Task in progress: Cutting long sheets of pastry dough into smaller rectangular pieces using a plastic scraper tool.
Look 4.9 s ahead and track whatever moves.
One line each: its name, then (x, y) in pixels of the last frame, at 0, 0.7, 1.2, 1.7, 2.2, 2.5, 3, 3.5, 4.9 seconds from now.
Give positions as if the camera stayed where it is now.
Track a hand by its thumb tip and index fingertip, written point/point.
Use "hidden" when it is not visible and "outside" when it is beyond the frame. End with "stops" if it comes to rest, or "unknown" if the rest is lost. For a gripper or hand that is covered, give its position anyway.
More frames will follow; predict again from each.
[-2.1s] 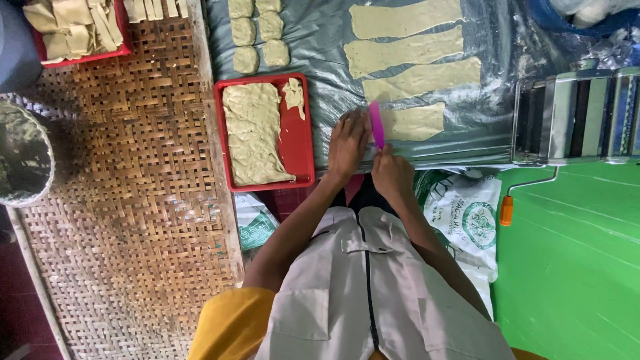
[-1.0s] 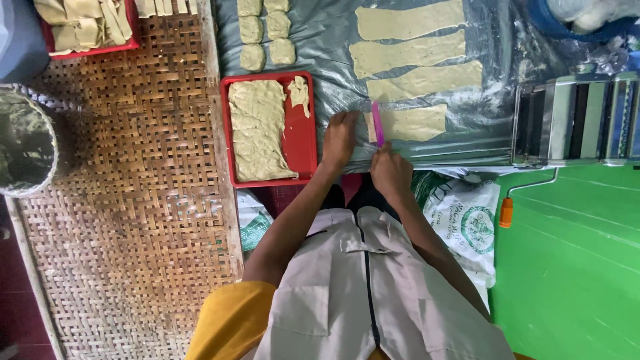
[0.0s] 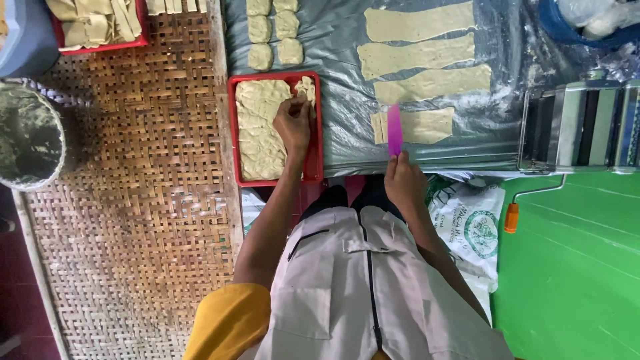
pink plastic knife-shaped scraper: (394, 132) (393, 153) (394, 155) (392, 155) (387, 133) (388, 126) (400, 127) stops
left hand: (309, 103)/(305, 101) (308, 97)/(304, 87) (312, 107)/(305, 88) (320, 110)/(319, 94) (362, 137)/(368, 120) (363, 139)/(365, 121) (386, 142)/(388, 123) (390, 148)/(394, 123) (385, 146)/(390, 123)
right hand: (393, 158)/(399, 158) (393, 178)/(396, 181) (394, 180)/(398, 182) (389, 183)/(394, 184) (386, 161)/(393, 161) (385, 154)/(393, 157) (399, 153)/(402, 156) (394, 154)/(401, 157) (390, 155)/(399, 149)

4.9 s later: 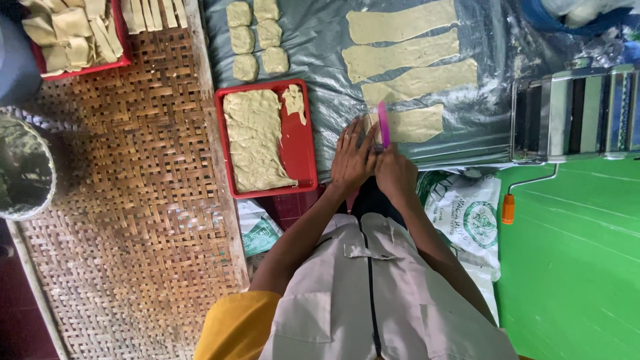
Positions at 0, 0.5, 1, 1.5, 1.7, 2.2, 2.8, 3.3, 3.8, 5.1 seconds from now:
pink plastic knife-shaped scraper: (384, 126) (395, 128) (397, 138) (398, 143) (399, 133) (395, 125) (394, 127) (392, 126) (392, 125) (398, 133)
left hand: (374, 148)/(377, 126) (374, 147)/(377, 125) (377, 148)/(380, 129) (379, 148)/(384, 129) (387, 155)/(393, 127) (391, 160)/(391, 127) (388, 163)/(392, 128) (385, 167)/(391, 129) (387, 165)/(391, 129) (387, 160)/(390, 130)
right hand: (380, 156)/(390, 149) (394, 155)/(398, 156) (400, 164)/(402, 165) (399, 169)/(403, 169) (399, 159)/(403, 159) (395, 150)/(399, 151) (394, 155)/(400, 150) (387, 155)/(396, 151) (384, 158)/(394, 153) (399, 159)/(402, 161)

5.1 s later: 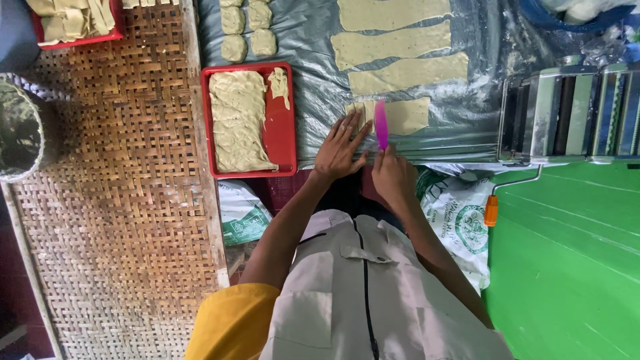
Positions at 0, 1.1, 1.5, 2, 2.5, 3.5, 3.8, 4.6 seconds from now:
pink plastic knife-shaped scraper: (381, 126) (378, 125) (379, 123) (387, 120) (384, 118) (384, 114) stops
right hand: (380, 152)/(384, 155) (377, 149)/(383, 152) (375, 151)/(382, 150) (384, 147)/(390, 148) (383, 143)/(388, 146) (374, 145)/(386, 140) (377, 142)/(386, 142) (384, 138)/(388, 140)

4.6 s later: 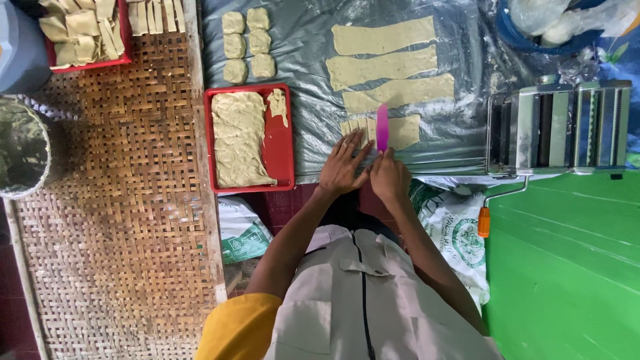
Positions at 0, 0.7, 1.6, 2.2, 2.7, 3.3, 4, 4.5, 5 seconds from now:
pink plastic knife-shaped scraper: (382, 129) (389, 132) (387, 132) (388, 128) (405, 129) (398, 131) (395, 132) (400, 123) (400, 152)
left hand: (372, 167)/(376, 142) (377, 163)/(382, 138) (379, 169)/(385, 139) (379, 170)/(385, 141) (384, 163)/(388, 139) (390, 164)/(394, 133) (392, 164)/(393, 137) (389, 169)/(393, 137) (389, 168)/(394, 142)
right hand: (380, 154)/(384, 156) (391, 155)/(392, 158) (375, 166)/(392, 156) (381, 157)/(391, 153) (402, 154)/(406, 157) (391, 160)/(399, 160) (390, 161)/(398, 159) (397, 147)/(401, 150) (399, 177)/(403, 178)

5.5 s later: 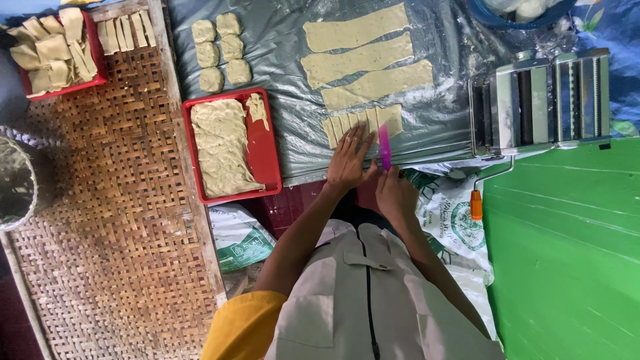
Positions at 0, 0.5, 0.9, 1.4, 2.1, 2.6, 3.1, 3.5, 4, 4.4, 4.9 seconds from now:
pink plastic knife-shaped scraper: (385, 148) (390, 138) (389, 125) (387, 126) (387, 123) (389, 135) (400, 126) stops
left hand: (375, 160)/(375, 133) (380, 164)/(383, 130) stops
right hand: (384, 174)/(391, 174) (387, 164)/(390, 167) (388, 149)/(392, 153) (385, 155)/(392, 153) (384, 151)/(393, 150) (389, 164)/(397, 159) (395, 151)/(402, 154) stops

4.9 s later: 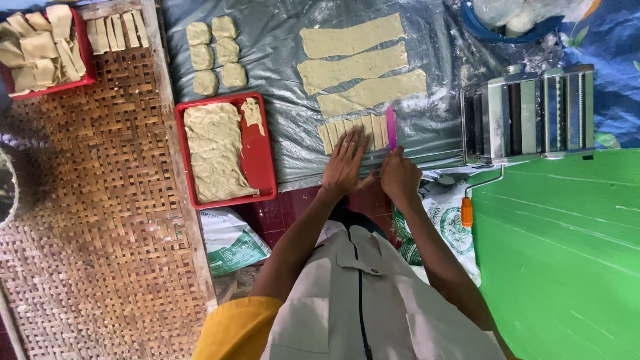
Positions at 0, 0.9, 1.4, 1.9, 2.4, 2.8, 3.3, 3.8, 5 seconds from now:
pink plastic knife-shaped scraper: (391, 130) (392, 128) (396, 133) (412, 128) (385, 141) (338, 115) (335, 114) (335, 114) (337, 120)
left hand: (375, 173)/(370, 135) (375, 173)/(367, 135) (376, 172)/(367, 137) (376, 172)/(367, 137) (361, 154)/(357, 134) (321, 116)/(316, 105) (325, 117)/(317, 101) stops
right hand: (387, 157)/(396, 154) (389, 156)/(397, 153) (393, 158)/(400, 160) (406, 151)/(402, 159) (382, 164)/(382, 170) (341, 135)/(348, 141) (338, 133)/(347, 138) (337, 138)/(346, 141) (340, 143)/(350, 147)

